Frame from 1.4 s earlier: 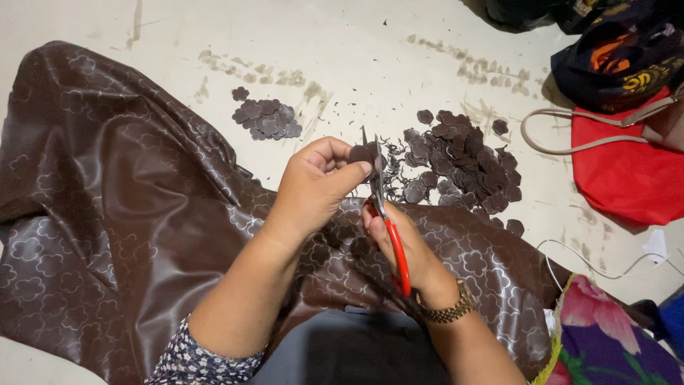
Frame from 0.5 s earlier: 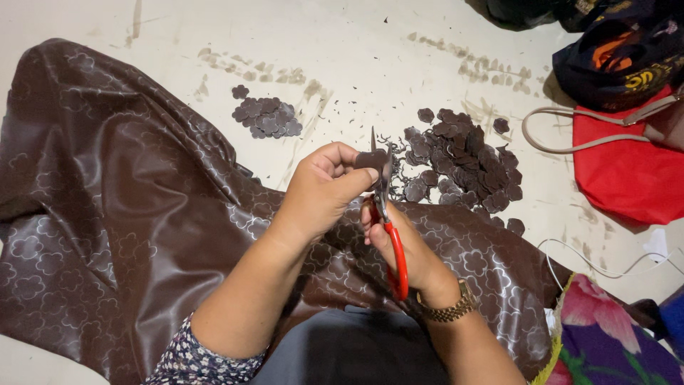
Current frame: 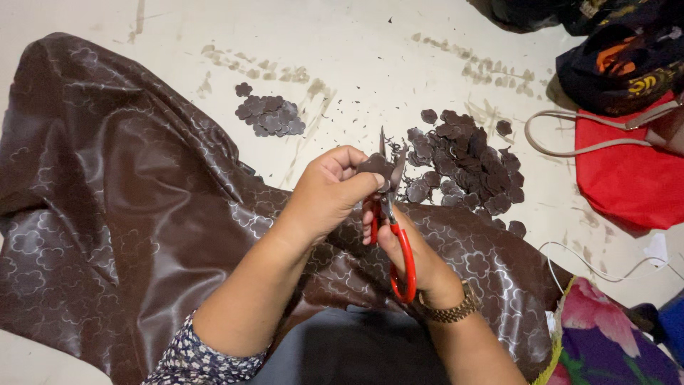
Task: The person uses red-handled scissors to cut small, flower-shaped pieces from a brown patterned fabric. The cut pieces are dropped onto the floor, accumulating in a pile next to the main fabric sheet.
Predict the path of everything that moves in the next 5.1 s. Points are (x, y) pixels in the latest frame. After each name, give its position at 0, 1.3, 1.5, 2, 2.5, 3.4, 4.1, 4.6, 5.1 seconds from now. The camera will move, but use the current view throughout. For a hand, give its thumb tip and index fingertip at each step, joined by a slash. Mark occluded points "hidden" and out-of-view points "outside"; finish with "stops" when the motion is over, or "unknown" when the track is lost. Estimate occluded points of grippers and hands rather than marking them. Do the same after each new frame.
small brown flower-shaped fabric piece: (376, 169) (388, 175) (390, 173) (389, 172) (382, 174) (367, 171) (357, 163) stops
left hand: (381, 178)/(376, 175) (390, 183)/(381, 191) (395, 177)/(386, 186) (393, 174)/(386, 182) (380, 168)/(380, 177) (369, 168)/(370, 170) (362, 163)/(364, 166) stops
right hand: (384, 227)/(363, 218) (390, 215)/(374, 217) (391, 211)/(375, 213) (392, 208)/(376, 218) (389, 211)/(373, 223) (382, 213)/(375, 231) (376, 214)/(373, 232) stops

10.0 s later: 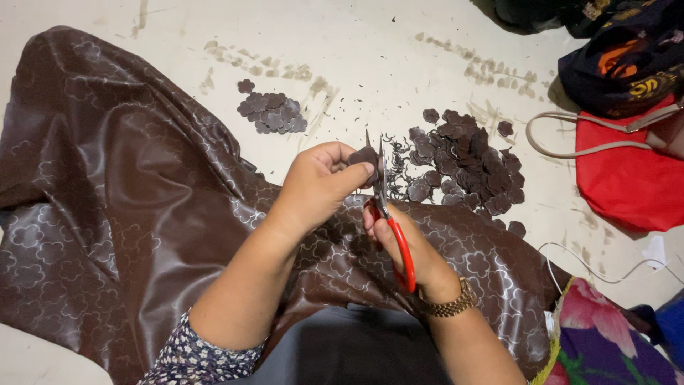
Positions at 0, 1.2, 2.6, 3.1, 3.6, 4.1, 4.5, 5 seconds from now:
small brown flower-shaped fabric piece: (364, 163) (373, 168) (381, 174) (384, 171) (371, 171) (373, 172) (369, 171) (353, 170)
left hand: (368, 168)/(369, 166) (377, 175)/(377, 180) (382, 174)/(380, 185) (386, 171)/(382, 181) (374, 165)/(375, 174) (376, 166)/(375, 179) (372, 167)/(374, 176) (360, 171)/(362, 175)
right hand: (376, 220)/(368, 230) (386, 223)/(363, 223) (390, 216)/(368, 219) (391, 208)/(374, 220) (379, 217)/(364, 224) (382, 215)/(367, 225) (382, 213)/(371, 229) (377, 217)/(370, 232)

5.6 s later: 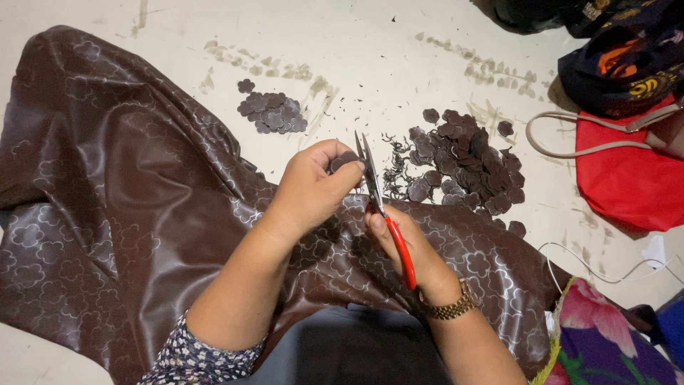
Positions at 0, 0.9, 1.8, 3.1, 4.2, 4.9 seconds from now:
small brown flower-shaped fabric piece: (347, 164) (352, 157) (351, 158) (351, 157) (357, 159) (365, 167)
left hand: (359, 166)/(360, 171) (363, 160)/(367, 164) (361, 169)/(355, 153) (353, 163)/(340, 143) (361, 167)/(348, 146) (368, 171)/(366, 169)

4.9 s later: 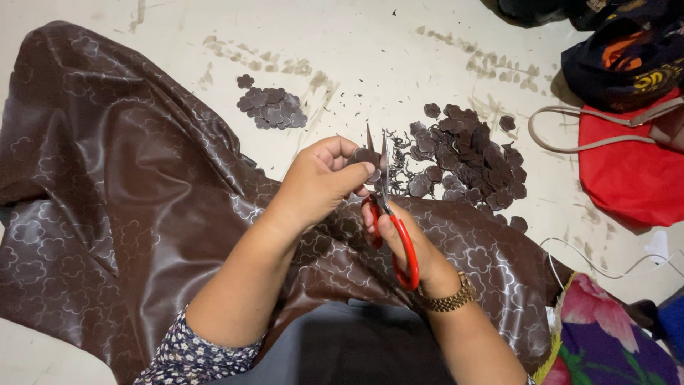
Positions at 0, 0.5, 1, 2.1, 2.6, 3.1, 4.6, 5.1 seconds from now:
small brown flower-shaped fabric piece: (366, 163) (366, 166) (373, 168) (373, 167) (366, 167) (361, 165) (346, 162) (352, 156)
right hand: (382, 219)/(367, 227) (382, 228)/(361, 227) (386, 223)/(361, 206) (388, 203)/(374, 217) (380, 213)/(365, 223) (380, 206)/(371, 222) (376, 213)/(372, 229) (376, 215)/(370, 229)

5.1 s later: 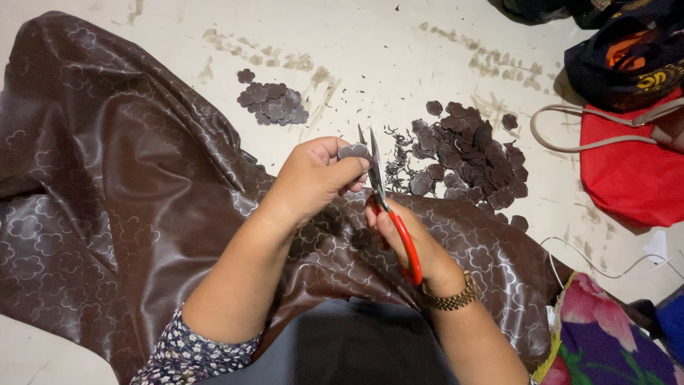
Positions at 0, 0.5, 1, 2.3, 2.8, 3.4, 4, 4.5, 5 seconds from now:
small brown flower-shaped fabric piece: (354, 154) (351, 152) (353, 149) (356, 145) (360, 150) (362, 155) (362, 155) (365, 161) (368, 166)
left hand: (364, 162)/(366, 165) (360, 160)/(363, 159) (364, 159)/(361, 154) (353, 150)/(342, 135) (358, 160)/(343, 139) (361, 164)/(350, 144) (360, 161)/(355, 153) (366, 168)/(361, 165) (371, 174)/(369, 167)
right hand: (379, 214)/(371, 228) (379, 211)/(373, 228) (374, 210)/(370, 227) (376, 209)/(367, 227) (376, 214)/(369, 228) (373, 219)/(364, 226) (376, 217)/(366, 229) (383, 221)/(368, 228) (382, 227)/(361, 225)

